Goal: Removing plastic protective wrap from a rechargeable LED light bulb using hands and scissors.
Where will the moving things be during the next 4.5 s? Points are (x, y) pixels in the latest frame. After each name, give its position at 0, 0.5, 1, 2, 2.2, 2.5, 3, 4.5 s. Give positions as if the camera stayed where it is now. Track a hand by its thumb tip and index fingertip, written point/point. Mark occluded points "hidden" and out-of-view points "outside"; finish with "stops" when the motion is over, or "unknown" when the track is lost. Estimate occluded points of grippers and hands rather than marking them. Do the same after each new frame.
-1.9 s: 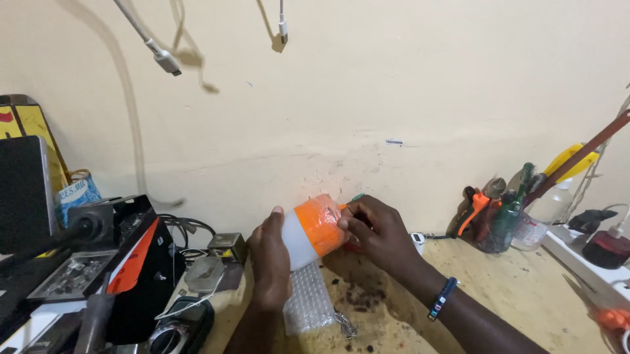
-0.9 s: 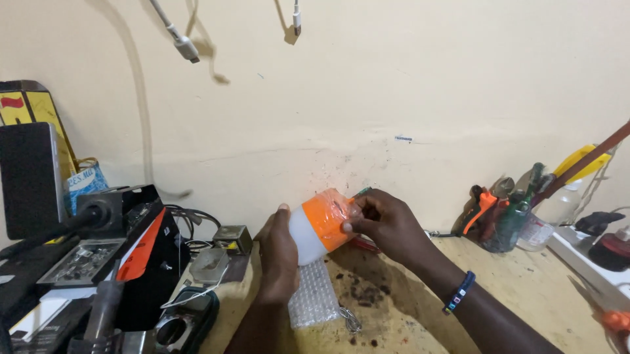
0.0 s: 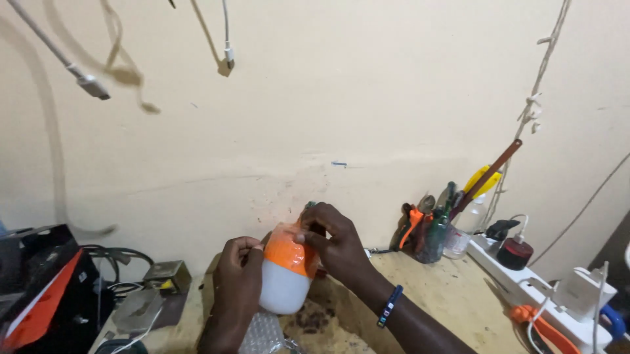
orange and white LED bulb: (288, 267) (301, 289) (304, 274) (302, 293) (302, 293) (296, 295) (287, 264) (291, 269)
small metal scissors: hidden hidden hidden (310, 198) (321, 203) (334, 219) (335, 216) (339, 270)
left hand: (256, 251)/(260, 245) (297, 223)/(303, 214) (442, 220)/(448, 211) (295, 195)/(291, 191) (311, 204)/(307, 191) (322, 243)/(317, 253) (268, 224)/(283, 223) (267, 292)/(297, 239)
right hand: (295, 235)/(304, 234) (303, 227)/(306, 239) (319, 219)/(322, 227) (325, 217)/(319, 192) (328, 211)/(323, 197) (341, 208)/(339, 209) (340, 228)/(362, 220) (354, 277)/(337, 269)

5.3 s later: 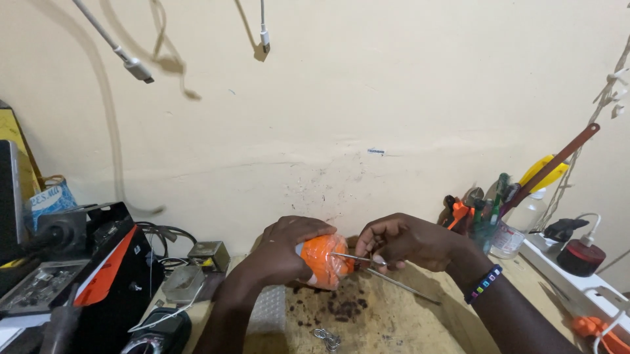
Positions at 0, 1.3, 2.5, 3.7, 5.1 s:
orange and white LED bulb: (323, 260) (312, 253) (311, 250) (329, 255) (325, 257)
small metal scissors: (360, 259) (354, 269) (346, 268) (352, 279) (338, 271)
left hand: (304, 278)/(333, 231) (322, 267)/(325, 269) (318, 265)/(321, 276) (319, 262)/(321, 267) (302, 257)/(315, 259)
right hand: (386, 259)/(360, 257) (367, 271)/(342, 269) (361, 268)/(335, 268) (359, 286)/(350, 289) (343, 277)/(337, 268)

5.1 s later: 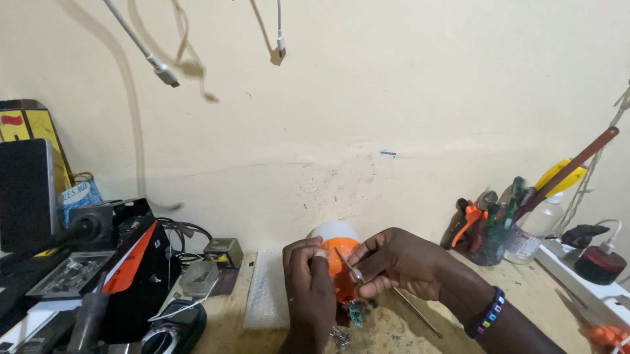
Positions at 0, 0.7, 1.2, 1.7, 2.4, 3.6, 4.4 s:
orange and white LED bulb: (338, 256) (334, 253) (323, 259) (326, 264) (325, 260) (347, 225) (339, 233)
small metal scissors: (350, 268) (353, 276) (418, 283) (461, 287) stops
left hand: (315, 254)/(327, 257) (327, 253)/(322, 253) (289, 241)/(301, 238) (291, 242)/(302, 239) (298, 238)/(309, 238) (312, 260)/(316, 220) (354, 271)/(346, 283)
right hand: (355, 276)/(349, 267) (356, 286)/(349, 277) (436, 269)/(430, 249) (446, 255)/(448, 260) (313, 292)/(340, 225) (359, 234)/(361, 206) (360, 223)/(348, 230)

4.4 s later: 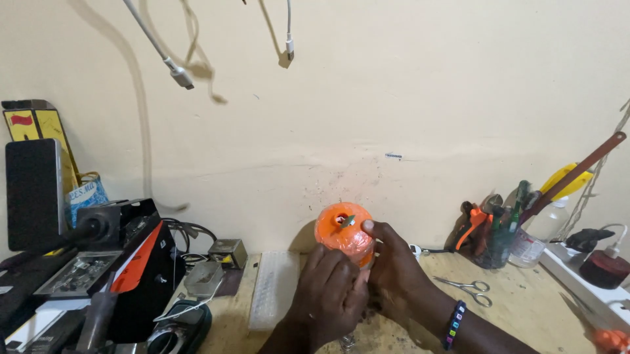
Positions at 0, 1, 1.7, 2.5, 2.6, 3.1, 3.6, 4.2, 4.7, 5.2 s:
orange and white LED bulb: (345, 233) (323, 249) (328, 252) (324, 252) (327, 255) (329, 258) (326, 248) stops
left hand: (361, 271)/(354, 282) (323, 251)/(324, 238) (350, 267)/(328, 213) (339, 266)/(318, 213) (341, 274)/(324, 217) (333, 281)/(328, 220) (347, 269)/(317, 219) (317, 275)/(321, 224) (332, 270)/(318, 229) (322, 276)/(321, 233)
right hand: (366, 223)/(354, 230) (333, 264)/(322, 233) (366, 237)/(369, 245) (347, 231)/(372, 240) (354, 235)/(375, 238) (363, 232)/(363, 223) (367, 213)/(367, 229) (337, 239)/(362, 242) (357, 236)/(367, 241) (362, 230)/(357, 233)

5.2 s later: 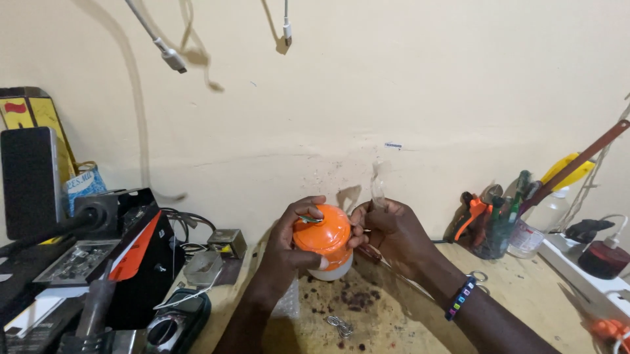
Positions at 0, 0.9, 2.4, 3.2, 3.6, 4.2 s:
small metal scissors: (476, 280) (476, 280) (476, 280) (407, 249) (374, 234) (357, 238)
left hand: (319, 266)/(319, 223) (330, 261)/(331, 213) (326, 237)/(305, 203) (320, 230)/(312, 207) (317, 226)/(305, 217) (294, 223)/(306, 225)
right hand: (360, 220)/(355, 223) (350, 206)/(358, 222) (448, 258)/(449, 255) (395, 224)/(403, 227) (366, 215)/(371, 224) (347, 245)/(338, 237)

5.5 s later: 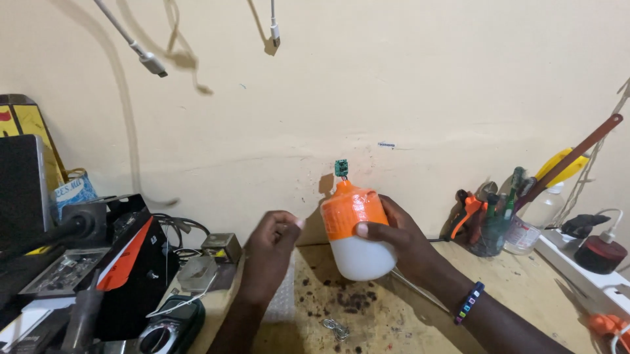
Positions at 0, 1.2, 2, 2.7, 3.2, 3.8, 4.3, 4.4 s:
orange and white LED bulb: (357, 231) (319, 244) (314, 240) (308, 240) (301, 241) stops
small metal scissors: hidden hidden (352, 221) (357, 231) (332, 252) (334, 262) (329, 260) (328, 259)
left hand: (300, 222)/(299, 225) (317, 239)/(306, 210) (329, 244)/(297, 203) (315, 234)/(294, 206) (285, 227)/(276, 211) (298, 228)/(280, 213) (295, 230)/(281, 213) (293, 229)/(281, 212)
right hand: (361, 229)/(349, 203) (346, 237)/(342, 215) (362, 222)/(364, 217) (354, 224)/(352, 229) (345, 269)/(334, 244) (343, 277)/(332, 261) (336, 275)/(327, 253) (335, 275)/(325, 251)

